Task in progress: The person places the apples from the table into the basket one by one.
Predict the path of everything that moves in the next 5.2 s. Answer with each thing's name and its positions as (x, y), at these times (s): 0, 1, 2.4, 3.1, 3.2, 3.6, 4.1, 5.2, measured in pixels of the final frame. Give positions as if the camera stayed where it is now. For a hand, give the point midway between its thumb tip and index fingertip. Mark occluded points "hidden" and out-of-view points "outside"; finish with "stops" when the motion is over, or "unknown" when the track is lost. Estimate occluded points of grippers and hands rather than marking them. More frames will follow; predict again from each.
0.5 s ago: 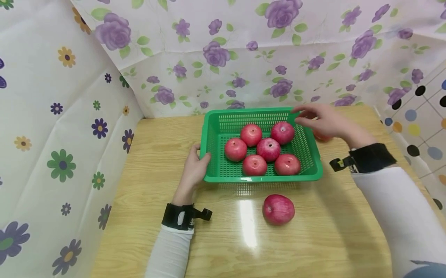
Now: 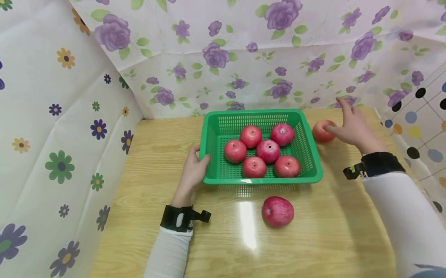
orange-red apple: (323, 131) (321, 129) (321, 128) (321, 129) (321, 129) (326, 124) (326, 105) (261, 109)
right hand: (324, 112) (307, 126) (308, 127) (308, 127) (308, 127) (315, 122) (317, 103) (251, 108)

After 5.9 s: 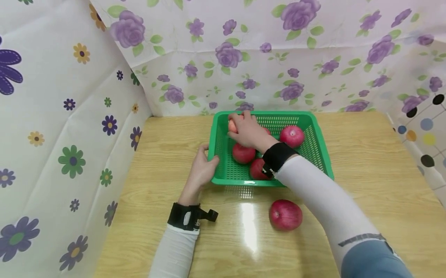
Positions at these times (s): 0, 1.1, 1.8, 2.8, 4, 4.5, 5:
orange-red apple: (235, 125) (232, 135) (232, 136) (235, 136) stops
right hand: (226, 125) (223, 135) (224, 135) (262, 128) (270, 223) (271, 217) (271, 217)

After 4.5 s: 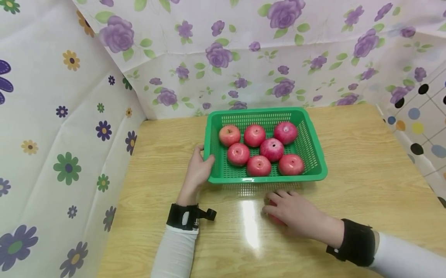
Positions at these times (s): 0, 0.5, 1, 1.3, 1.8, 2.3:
large crimson apple: (279, 213) (279, 211) (258, 199) (229, 162) (219, 162) (223, 165)
right hand: (267, 213) (267, 213) (242, 199) (217, 161) (209, 159) (214, 161)

